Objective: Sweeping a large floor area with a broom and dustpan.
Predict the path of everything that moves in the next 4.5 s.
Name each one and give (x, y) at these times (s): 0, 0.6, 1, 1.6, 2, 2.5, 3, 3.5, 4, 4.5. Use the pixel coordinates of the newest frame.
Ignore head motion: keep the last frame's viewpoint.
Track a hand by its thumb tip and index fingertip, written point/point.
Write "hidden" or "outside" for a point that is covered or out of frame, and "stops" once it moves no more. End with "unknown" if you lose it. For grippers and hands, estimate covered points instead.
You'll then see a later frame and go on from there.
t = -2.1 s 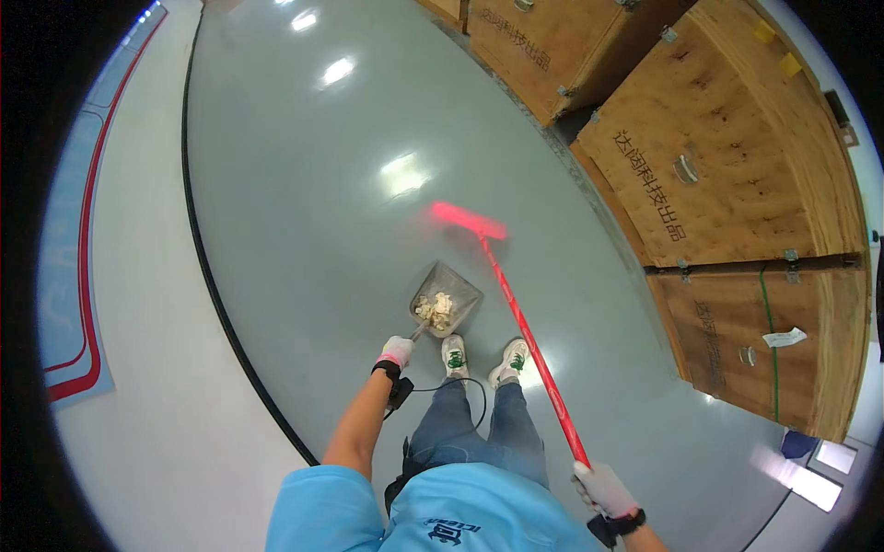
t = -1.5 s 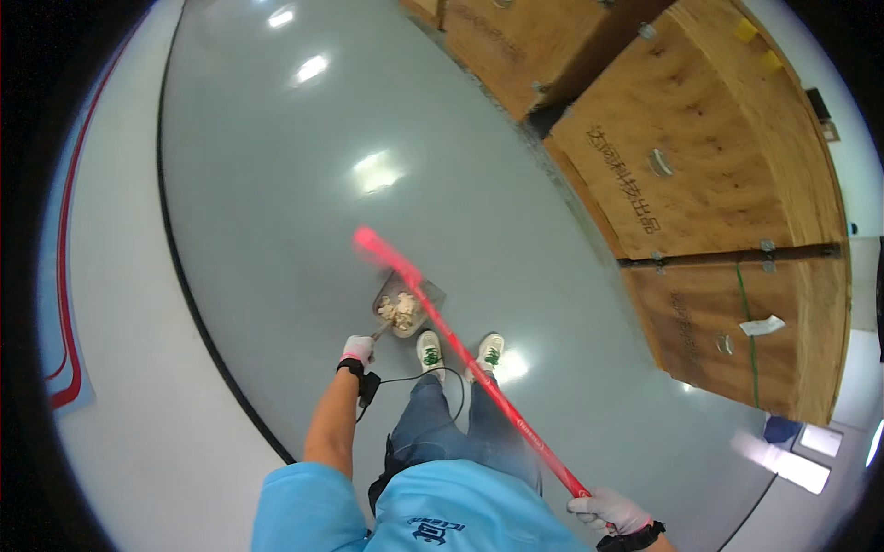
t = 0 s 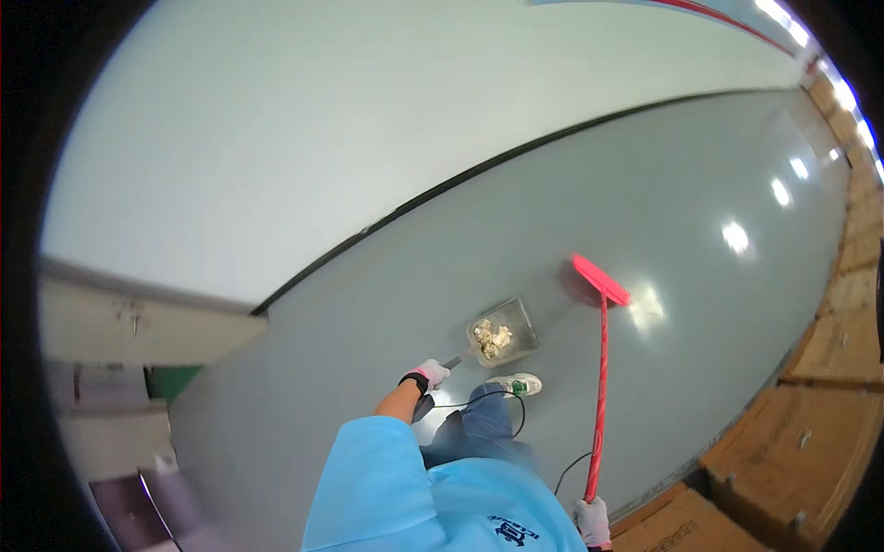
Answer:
red broom: (602, 379) (669, 313) (669, 272) (633, 139) (675, 223) (666, 164) (457, 108) (396, 118) (441, 184) (374, 215)
gray long-handled dustpan with paper scraps: (499, 334) (520, 282) (502, 250) (474, 218) (474, 209) (462, 204) (457, 212) (453, 261) (437, 278) (452, 266)
left hand: (448, 371)/(442, 374) (493, 324)/(494, 324) (494, 285)/(494, 290) (442, 280)/(442, 285) (463, 275)/(464, 280) (503, 260)/(510, 261) (507, 247)/(516, 246) (473, 287)/(477, 286) (501, 292)/(507, 288) (505, 271)/(510, 265)
right hand: (579, 500)/(581, 505) (663, 433)/(667, 434) (704, 393)/(707, 395) (701, 223)/(707, 240) (813, 331)/(812, 345) (802, 154)/(806, 159) (560, 59)/(572, 63) (472, 55)/(491, 55) (502, 115)/(515, 108) (419, 152)/(434, 143)

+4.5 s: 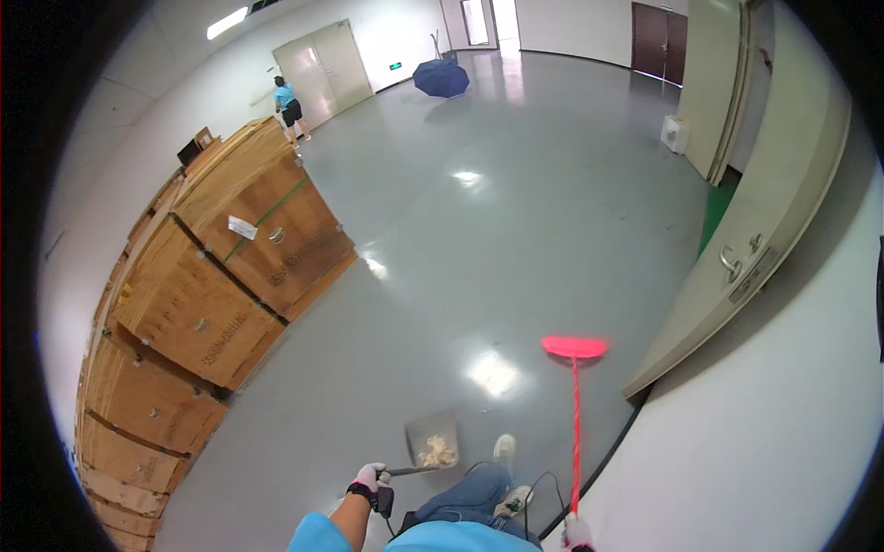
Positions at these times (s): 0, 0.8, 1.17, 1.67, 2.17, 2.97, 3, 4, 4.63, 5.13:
red broom: (577, 428) (596, 291) (594, 292) (581, 184) (566, 171) (577, 116) (581, 113) (596, 103) (625, 85) (631, 95)
gray long-handled dustpan with paper scraps: (434, 444) (463, 353) (469, 272) (482, 231) (473, 206) (496, 121) (500, 121) (531, 101) (569, 86) (589, 89)
left hand: (383, 462)/(380, 467) (407, 369)/(405, 372) (437, 302)/(436, 306) (444, 244)/(445, 245) (443, 208)/(442, 208) (473, 121)/(474, 122) (475, 119)/(475, 119) (516, 95)/(515, 95) (551, 80)/(549, 79) (574, 83)/(573, 82)
right hand: (572, 510)/(566, 525) (621, 349)/(624, 365) (627, 354)/(629, 373) (605, 210)/(609, 222) (578, 186)/(580, 199) (581, 126)/(580, 133) (582, 122)/(580, 129) (591, 108)/(589, 112) (620, 89)/(619, 93) (623, 94)/(623, 98)

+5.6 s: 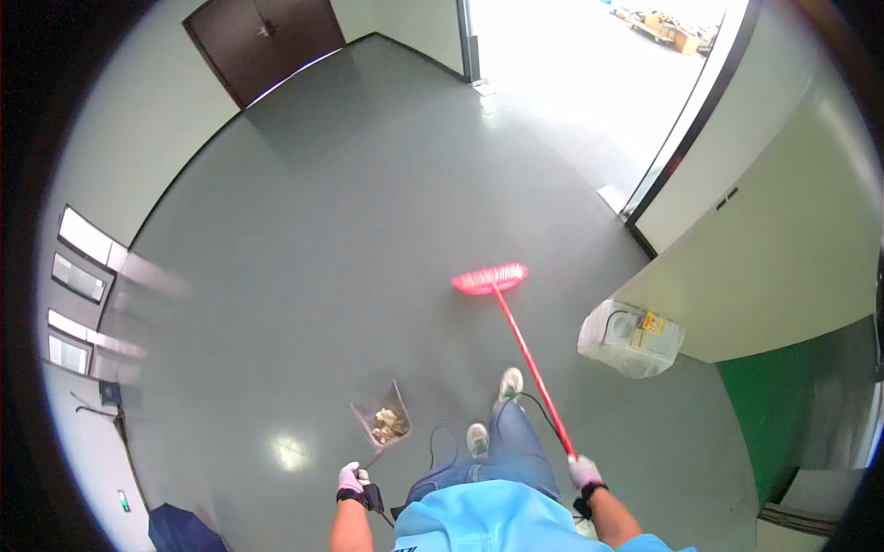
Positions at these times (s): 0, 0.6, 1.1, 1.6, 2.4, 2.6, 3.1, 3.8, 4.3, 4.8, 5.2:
red broom: (532, 364) (509, 170) (511, 211) (473, 97) (431, 49) (428, 38) (400, 37) (404, 31) (382, 22) (375, 28) (359, 21)
gray long-handled dustpan with paper scraps: (383, 418) (394, 277) (394, 241) (391, 168) (367, 116) (359, 96) (335, 95) (334, 58) (334, 55) (314, 60) (306, 52)
left hand: (355, 458)/(353, 465) (332, 316)/(332, 323) (347, 262)/(347, 266) (352, 185)/(348, 187) (350, 131)/(346, 132) (346, 108)/(343, 109) (329, 98)/(331, 100) (318, 64)/(319, 64) (316, 61)/(316, 60) (300, 66)/(301, 65) (295, 56)/(296, 55)
right hand: (571, 450)/(575, 458) (544, 219)/(549, 234) (554, 281)/(560, 298) (490, 127)/(498, 140) (462, 60)/(466, 63) (457, 46)/(461, 48) (432, 35)/(438, 37) (430, 22)/(435, 25) (403, 17)/(409, 21) (395, 15)/(404, 16) (376, 12)/(382, 14)

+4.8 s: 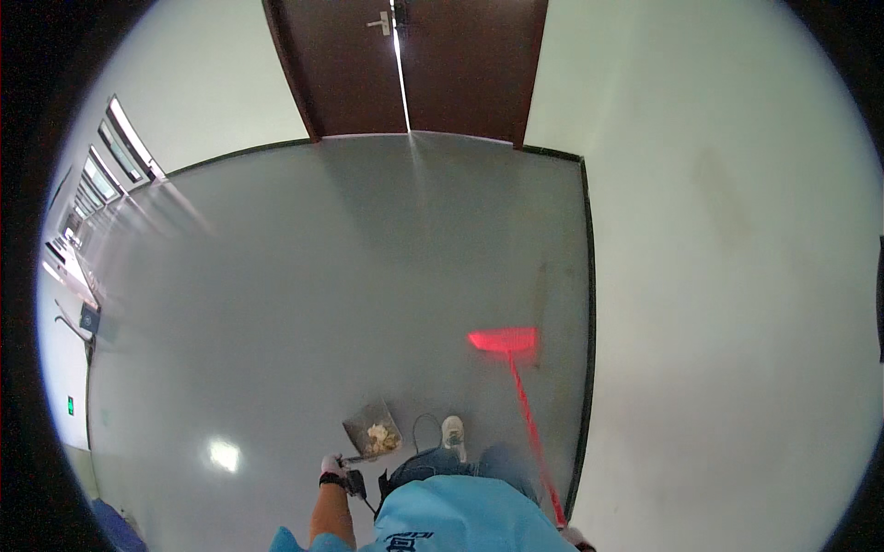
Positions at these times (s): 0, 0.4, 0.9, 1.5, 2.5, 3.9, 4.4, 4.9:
red broom: (530, 424) (529, 313) (508, 213) (501, 201) (437, 152) (266, 134) (271, 158) (233, 154)
gray long-handled dustpan with paper scraps: (373, 432) (379, 336) (403, 266) (398, 235) (372, 182) (249, 202) (226, 205) (199, 210)
left hand: (338, 451)/(340, 454) (343, 370)/(343, 375) (362, 291)/(363, 295) (377, 253)/(378, 254) (366, 197)/(368, 197) (246, 211)/(248, 210) (220, 214)/(221, 213) (196, 215)/(197, 214)
right hand: (556, 524)/(563, 532) (566, 381)/(570, 398) (550, 256)/(558, 268) (576, 223)/(588, 233) (502, 139)/(515, 146) (293, 127)/(300, 127) (304, 138)/(316, 136) (262, 135)/(265, 139)

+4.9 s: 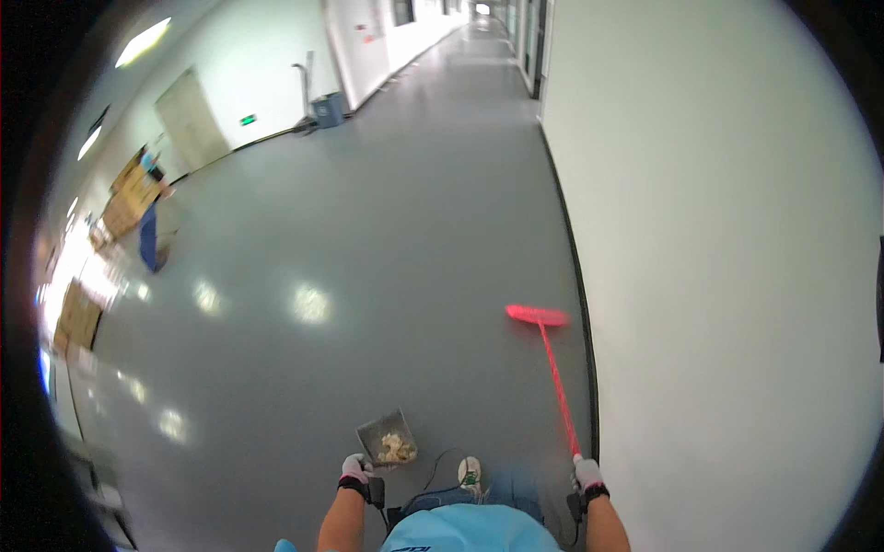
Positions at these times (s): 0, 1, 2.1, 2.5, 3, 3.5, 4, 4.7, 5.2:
red broom: (558, 385) (547, 234) (525, 120) (525, 138) (518, 104) (512, 91) (519, 86) (531, 80) (563, 76)
gray long-handled dustpan with paper scraps: (388, 440) (415, 291) (444, 135) (446, 136) (447, 119) (455, 94) (467, 89) (502, 88) (514, 94)
left hand: (374, 443)/(375, 448) (379, 305)/(377, 309) (414, 134)/(415, 134) (422, 134)/(422, 134) (427, 116)/(426, 115) (437, 91)/(437, 90) (456, 89)/(455, 88) (490, 85)/(489, 85) (497, 86)/(496, 86)
right hand: (596, 464)/(588, 477) (568, 279)/(571, 295) (540, 133)/(541, 140) (540, 143)/(544, 152) (527, 109)/(529, 115) (517, 92)/(520, 98) (521, 86)/(523, 90) (520, 75)/(520, 78) (545, 71)/(545, 74)

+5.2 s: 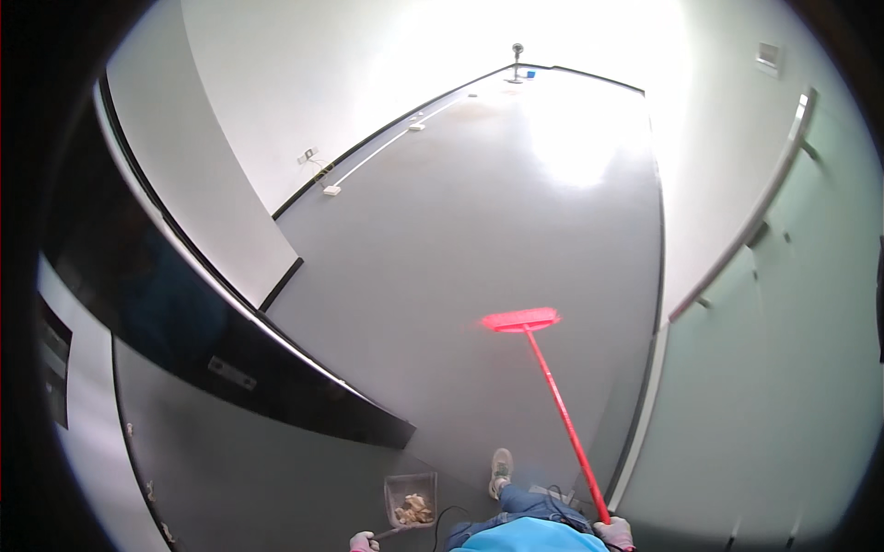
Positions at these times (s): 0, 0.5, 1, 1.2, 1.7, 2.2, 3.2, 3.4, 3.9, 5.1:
red broom: (565, 413) (575, 327) (536, 259) (529, 231) (494, 160) (454, 117) (490, 112) (491, 106) (501, 69) (537, 72)
gray long-handled dustpan with paper scraps: (412, 502) (438, 447) (431, 390) (426, 344) (390, 293) hidden hidden hidden hidden hidden
left hand: (366, 532)/(362, 534) (403, 504)/(404, 507) (413, 445)/(413, 448) (404, 395)/(407, 397) (365, 322)/(366, 327) (333, 238)/(335, 243) (404, 129)/(403, 133) (399, 139)/(399, 141) (416, 121)/(414, 124) (477, 101)/(476, 104)
right hand: (601, 523)/(600, 524) (627, 421)/(630, 432) (606, 327)/(614, 337) (597, 294)/(605, 298) (560, 173)/(566, 177) (480, 126)/(484, 129) (488, 125)/(490, 130) (493, 120)/(495, 124) (505, 83)/(507, 87) (539, 78)/(540, 80)

